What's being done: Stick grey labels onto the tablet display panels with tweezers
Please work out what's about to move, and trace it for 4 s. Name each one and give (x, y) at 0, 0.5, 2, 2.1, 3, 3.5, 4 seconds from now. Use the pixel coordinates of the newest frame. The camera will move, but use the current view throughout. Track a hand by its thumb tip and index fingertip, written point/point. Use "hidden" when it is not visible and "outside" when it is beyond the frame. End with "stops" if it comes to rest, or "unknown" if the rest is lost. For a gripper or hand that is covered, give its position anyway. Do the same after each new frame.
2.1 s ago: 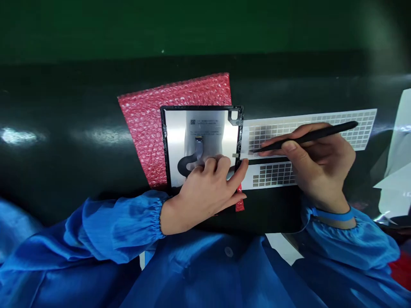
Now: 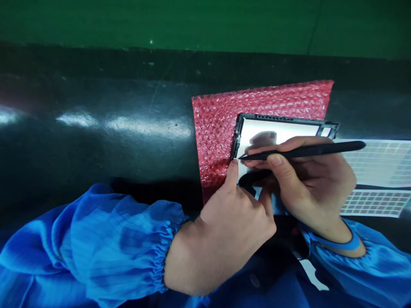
tablet display panel: (279, 163) (275, 163) outside outside outside stops
red bubble wrap bag: (250, 144) (250, 144) outside outside outside stops
black tweezers: (302, 151) (309, 149) outside outside outside outside (381, 225)
left hand: (253, 204)/(252, 193) (251, 203)/(261, 183) outside outside (285, 196)/(329, 191) (283, 191)/(322, 182) (288, 193)/(310, 172)
right hand: (269, 158)/(280, 148) (275, 154)/(287, 146) outside/(405, 161) outside/(404, 161) outside (389, 211)/outside (372, 233)/outside

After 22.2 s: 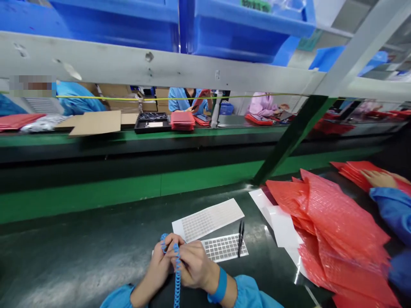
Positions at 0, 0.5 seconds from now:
blue coiled cord: (176, 255) (184, 242)
left hand: (180, 240)/(181, 247) (174, 241)/(176, 256)
right hand: (174, 262)/(168, 262) (183, 239)/(177, 234)

